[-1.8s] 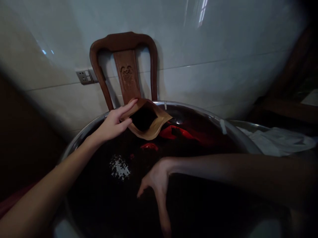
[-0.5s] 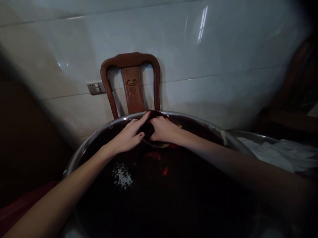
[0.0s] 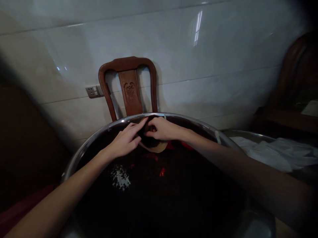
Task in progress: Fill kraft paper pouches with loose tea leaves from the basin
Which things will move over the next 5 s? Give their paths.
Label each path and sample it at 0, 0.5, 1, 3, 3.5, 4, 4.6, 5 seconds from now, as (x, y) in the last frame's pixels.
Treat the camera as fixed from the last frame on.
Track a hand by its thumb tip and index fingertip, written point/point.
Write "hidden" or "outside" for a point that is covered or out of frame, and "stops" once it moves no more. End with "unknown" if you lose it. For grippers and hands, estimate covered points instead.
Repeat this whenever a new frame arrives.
kraft paper pouch: (153, 138) (158, 141) (157, 141) (154, 137) (153, 137) (153, 137) (153, 128) (152, 137)
handful of dark tea leaves: hidden hidden hidden hidden hidden (137, 201) (144, 151) (146, 135)
left hand: (140, 138)/(148, 119) (144, 143)/(155, 124) (143, 141)/(153, 124) (141, 138)/(148, 120) stops
right hand: (146, 135)/(147, 135) (151, 141)/(145, 138) (154, 143)/(148, 139) unknown

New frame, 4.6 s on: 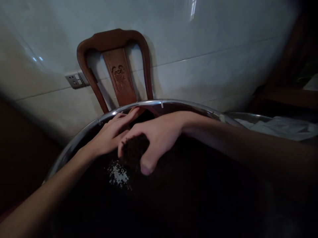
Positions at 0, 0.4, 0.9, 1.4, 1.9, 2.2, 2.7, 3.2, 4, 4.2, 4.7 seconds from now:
kraft paper pouch: (146, 118) (147, 130) (143, 130) (145, 132) (144, 131) (145, 131) (145, 131) (146, 131) (148, 132) (150, 130) (148, 121)
handful of dark tea leaves: (135, 150) (139, 127) hidden hidden hidden hidden hidden hidden hidden hidden hidden
right hand: (142, 171)/(127, 164) (139, 138)/(135, 126) (136, 126)/(134, 124) (142, 129)/(139, 132) (135, 129)/(143, 130) (135, 129)/(138, 129) (135, 135)/(142, 133) (138, 139)/(147, 148) (141, 136)/(139, 138) (142, 134)/(138, 133) (140, 171)/(149, 167)

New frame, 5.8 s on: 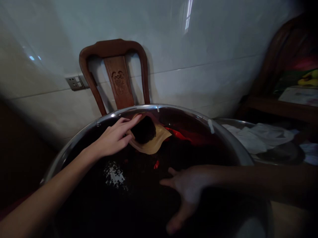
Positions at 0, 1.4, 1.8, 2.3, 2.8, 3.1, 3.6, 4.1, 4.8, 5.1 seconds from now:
kraft paper pouch: (149, 134) (145, 133) (143, 125) (140, 125) (147, 139) stops
handful of dark tea leaves: hidden (158, 183) (144, 153) hidden hidden hidden hidden hidden hidden hidden
left hand: (131, 135)/(141, 114) (130, 134)/(138, 112) (127, 133)/(137, 113) (123, 130)/(133, 109) (131, 138)/(144, 118) (131, 139)/(143, 117) (130, 138)/(143, 117) (129, 138)/(143, 118) (130, 139)/(144, 121) (128, 138)/(142, 118)

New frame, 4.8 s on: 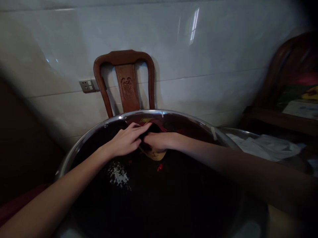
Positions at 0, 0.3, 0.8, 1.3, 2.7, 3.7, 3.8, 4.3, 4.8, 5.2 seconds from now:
kraft paper pouch: (154, 142) (152, 141) (153, 142) (154, 139) (154, 140) (153, 135) (153, 132) (150, 136) stops
handful of dark tea leaves: hidden hidden hidden hidden hidden (150, 176) (153, 162) hidden hidden hidden
left hand: (138, 140)/(151, 123) (137, 138)/(151, 121) (137, 140)/(152, 125) (136, 138)/(151, 124) (136, 139)/(150, 123) (137, 137)/(150, 124) (137, 138)/(150, 124) (135, 134)/(147, 119) (137, 135)/(148, 119) (135, 137)/(148, 120)
right hand: (153, 152)/(149, 151) (147, 138)/(143, 138) (145, 145)/(138, 142) (145, 187)/(147, 189) (170, 215)/(156, 218) (168, 201)/(150, 194) (168, 185)/(147, 176) (146, 144)/(141, 128) (147, 137)/(145, 136) (152, 152)/(149, 152)

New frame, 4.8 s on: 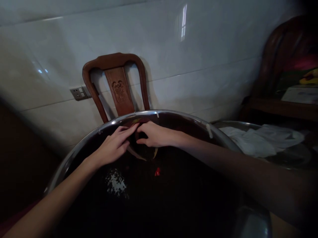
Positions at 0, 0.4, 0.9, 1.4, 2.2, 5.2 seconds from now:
kraft paper pouch: (144, 144) (142, 142) (143, 143) (143, 143) (131, 134) (125, 125)
left hand: (128, 141)/(138, 123) (127, 143)/(138, 125) (128, 142)/(139, 126) (128, 144)/(140, 127) (112, 134)/(126, 115) (102, 123)/(113, 119)
right hand: (138, 142)/(137, 141) (146, 158)/(143, 157) (144, 145)/(138, 144) (138, 150)/(143, 150) (127, 128)/(131, 126) unknown

